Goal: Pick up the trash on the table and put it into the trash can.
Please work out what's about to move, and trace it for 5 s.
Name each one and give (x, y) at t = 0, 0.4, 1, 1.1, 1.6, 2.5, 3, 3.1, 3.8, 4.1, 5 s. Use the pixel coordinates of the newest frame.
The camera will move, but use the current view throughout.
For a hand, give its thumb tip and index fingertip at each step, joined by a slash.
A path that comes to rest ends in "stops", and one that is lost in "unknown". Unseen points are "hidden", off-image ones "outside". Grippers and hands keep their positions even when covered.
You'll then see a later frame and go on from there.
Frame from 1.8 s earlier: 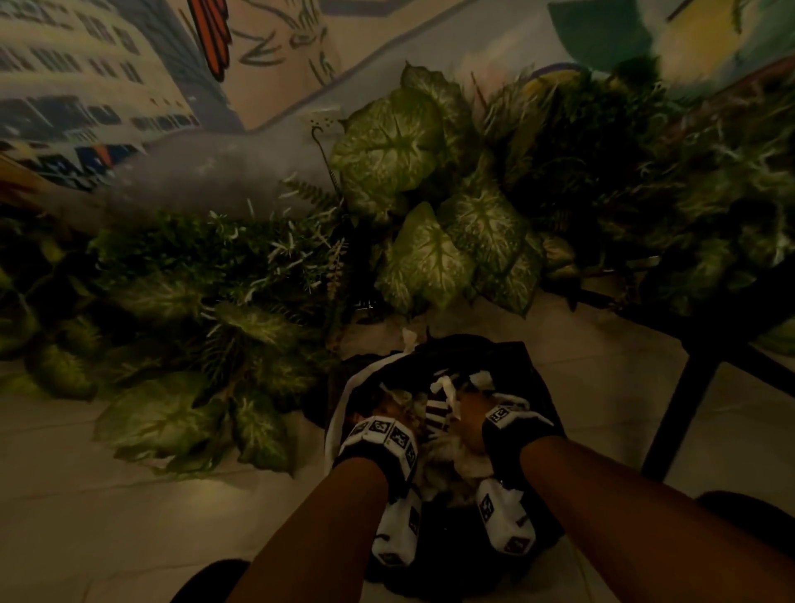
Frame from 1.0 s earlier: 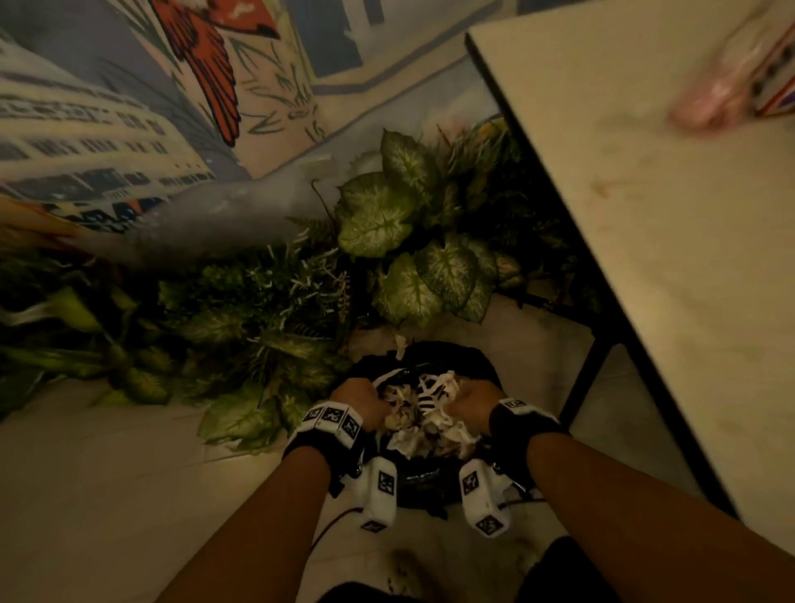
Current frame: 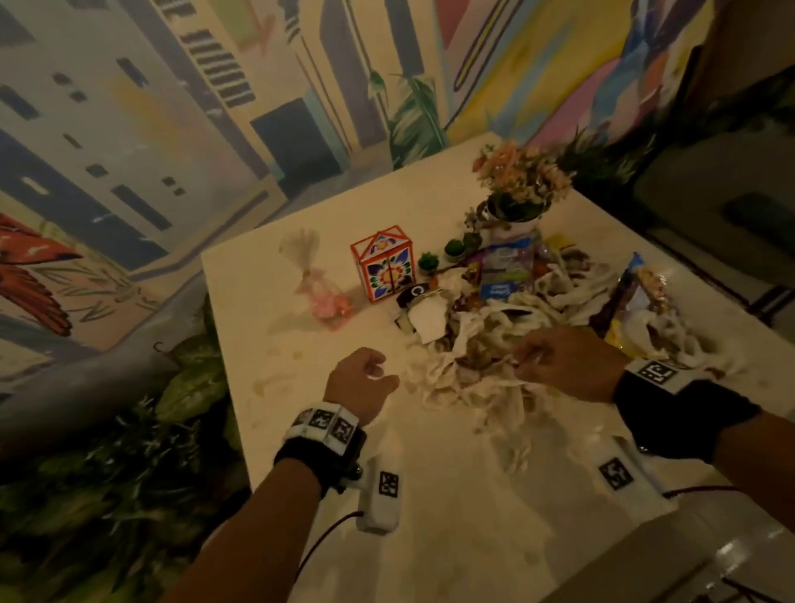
crumpled brown and white paper wad: (457, 363) (457, 363) (463, 349) (458, 347) (440, 392) (435, 390) (356, 325) (358, 327) (243, 392) (176, 449) (235, 520)
small bunch of stained paper strips: (478, 326) (478, 326) (478, 326) (478, 326) (462, 287) (479, 286) (484, 246) (470, 250) (261, 337) (75, 475) (193, 567)
left hand: (395, 374)/(386, 363) (455, 370)/(465, 286) (472, 367)/(457, 326) (466, 365)/(445, 326) (450, 421)/(427, 383) (451, 394)/(436, 375) (382, 354)/(375, 330) (383, 360)/(376, 334) (225, 443)/(207, 442) (106, 533)/(93, 532) (206, 553)/(198, 559)
right hand: (512, 371)/(511, 363) (509, 388)/(508, 329) (506, 384)/(488, 318) (502, 376)/(482, 312) (452, 340)/(410, 333) (477, 289)/(466, 280) (481, 250)/(478, 231) (472, 255)/(466, 244) (304, 330)/(300, 312) (165, 439)/(160, 415) (222, 541)/(214, 542)

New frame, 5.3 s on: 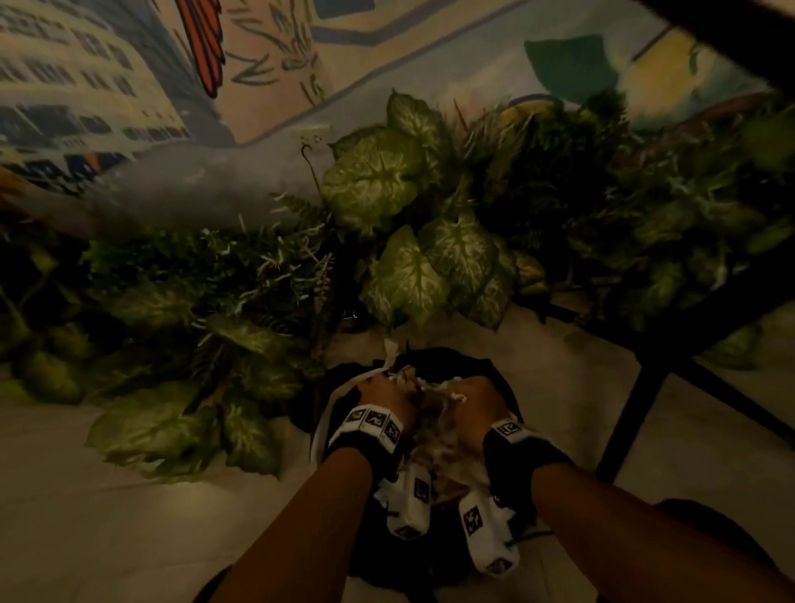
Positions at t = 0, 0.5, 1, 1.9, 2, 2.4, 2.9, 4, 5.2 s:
crumpled brown and white paper wad: (402, 379) (413, 404) hidden hidden hidden hidden hidden hidden hidden
small bunch of stained paper strips: (441, 410) (440, 421) (432, 416) (756, 148) (756, 148) hidden hidden hidden hidden
left hand: (418, 383)/(402, 378) (413, 426)/(404, 409) (430, 430)/(408, 398) (434, 245)/(459, 233) (546, 156)/(563, 149) outside outside outside unknown
right hand: (453, 399)/(444, 398) (424, 461)/(443, 402) (425, 458)/(432, 395) unknown

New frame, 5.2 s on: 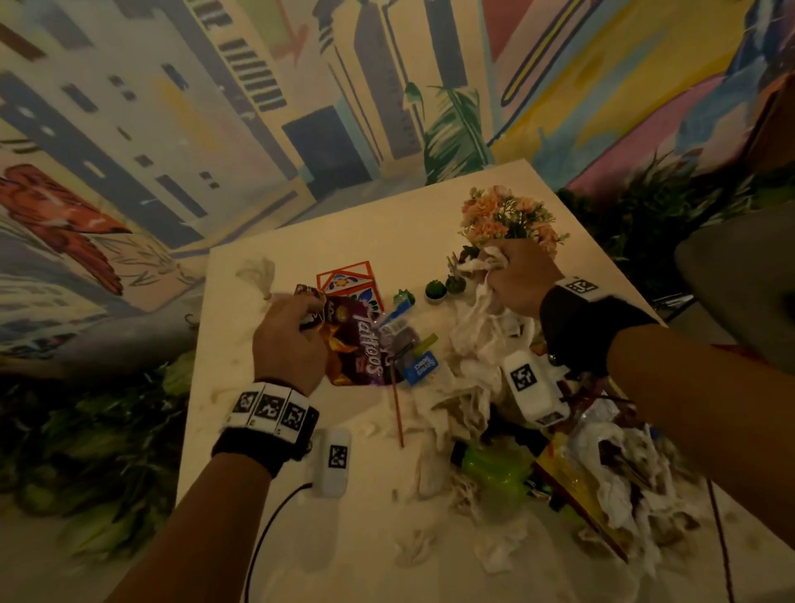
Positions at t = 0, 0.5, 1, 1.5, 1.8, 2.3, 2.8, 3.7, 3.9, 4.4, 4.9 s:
purple Tattoos snack bag: (352, 342) (284, 372) (201, 410) (143, 478) (42, 513) outside (112, 552) (188, 544) (185, 547) (177, 558) (168, 570)
large bunch of white paper strips: (487, 317) (453, 298) (382, 297) (316, 369) (222, 409) (120, 503) (190, 526) (269, 519) (265, 521) stops
left hand: (306, 329)/(318, 302) (221, 361)/(234, 349) (162, 385)/(169, 376) (108, 454)/(112, 443) (3, 500)/(7, 487) outside (118, 538)/(113, 538) (225, 560)/(231, 520) (227, 560)/(231, 522) (233, 549)/(240, 516) (189, 534)/(188, 507)
right hand: (490, 275)/(471, 270) (408, 232)/(433, 245) (306, 200)/(328, 229) (235, 337)/(248, 359) (116, 382)/(143, 396) (19, 478)/(40, 499) (155, 506)/(145, 525) (231, 517)/(248, 506) (214, 524)/(239, 504) (219, 525)/(231, 503) (214, 509)/(220, 493)

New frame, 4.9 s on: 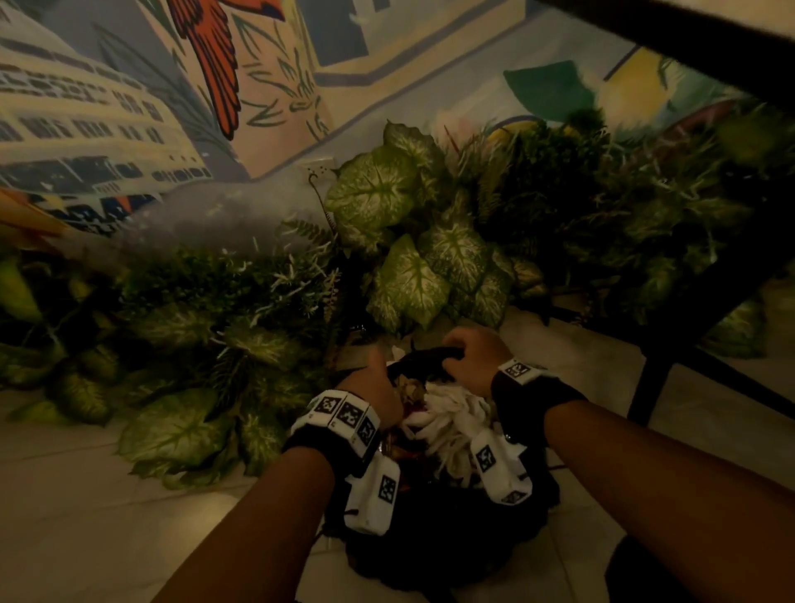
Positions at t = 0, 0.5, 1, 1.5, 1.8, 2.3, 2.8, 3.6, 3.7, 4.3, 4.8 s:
left hand: (398, 399)/(381, 364) (371, 330)/(365, 328) outside outside outside outside outside outside outside outside outside
right hand: (445, 360)/(442, 342) (507, 400)/(509, 414) unknown

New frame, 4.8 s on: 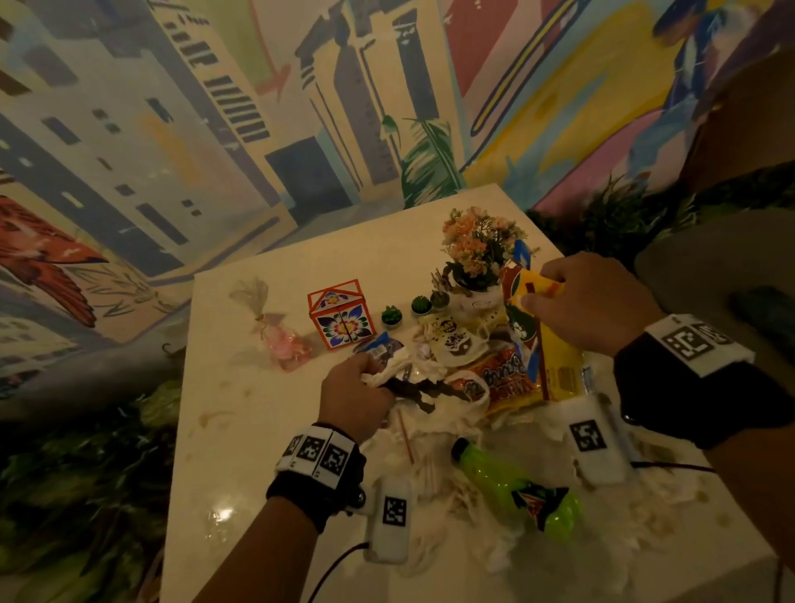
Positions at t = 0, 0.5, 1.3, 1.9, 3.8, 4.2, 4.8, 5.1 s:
white tissue with dark scrap: (410, 377) (335, 401) (286, 392) (47, 497) (216, 538) (211, 539) (164, 556) (164, 556)
yellow and brown snack wrapper: (540, 329) (423, 352) (387, 357) (46, 509) (206, 569) (204, 566) (189, 576) (189, 576)
blue Mr. Chips bag: (524, 323) (442, 395) (462, 386) (475, 381) stops
clear and blue plastic wrapper: (380, 349) (377, 366) stops
left hand: (388, 392)/(388, 379) (301, 420)/(293, 416) (260, 428)/(251, 418) (7, 538)/outside (200, 581)/(199, 573) (196, 582)/(195, 568) (117, 595)/outside outside
right hand: (520, 289)/(534, 288) (415, 323)/(417, 316) (372, 336)/(392, 290) (62, 476)/(54, 476) (214, 597)/(224, 552) (215, 584)/(222, 556) outside/(192, 597) outside

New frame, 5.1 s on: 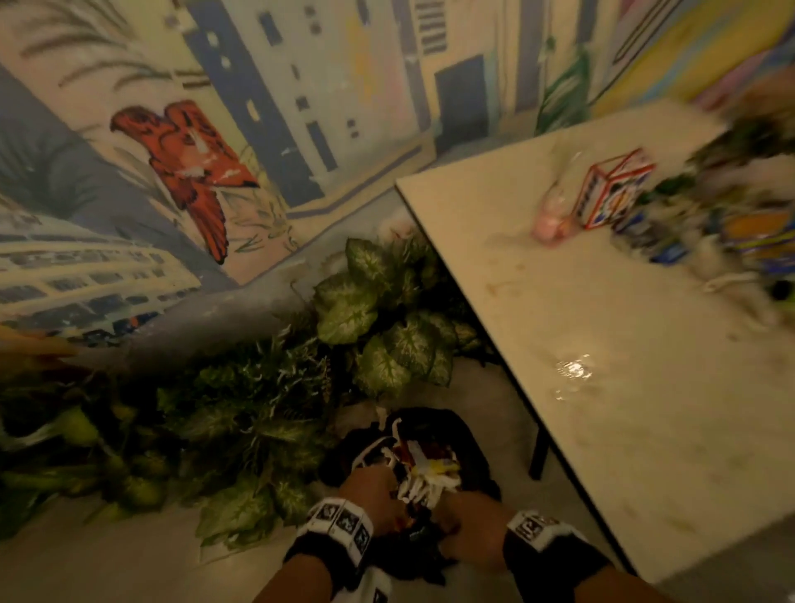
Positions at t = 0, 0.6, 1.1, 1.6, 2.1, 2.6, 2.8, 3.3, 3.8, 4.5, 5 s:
blue Mr. Chips bag: (758, 234) (758, 234) (758, 234) (758, 234) (758, 234) (748, 261) (740, 263) (734, 261) (732, 247) (743, 212) (717, 238)
yellow and orange snack bag: hidden hidden outside outside (786, 200) (778, 208) (779, 200) (782, 214) (788, 202) outside outside
pale yellow printed packet: hidden hidden (688, 217) (688, 217) (688, 217) (688, 217) (688, 217) (687, 216) (670, 198) (669, 156) (645, 175)
clear and blue plastic wrapper: (652, 239) (652, 239) (652, 239) (651, 235) (669, 229) (671, 227) (664, 226) hidden hidden hidden hidden
left hand: (408, 497)/(402, 506) (635, 328)/(620, 318) (690, 272)/(662, 266) (684, 229)/(608, 237) (727, 208)/(634, 231) (728, 242)/(669, 214) (730, 245)/(662, 221) (718, 231)/(660, 192) (728, 225)/(726, 223) (727, 194)/(741, 170) (715, 214)/(706, 198)
right hand: (439, 538)/(434, 537) outside outside outside outside/(758, 207) (793, 254)/(759, 234) (790, 244)/(776, 235) (781, 227)/(769, 199) (793, 205)/(773, 191) outside outside

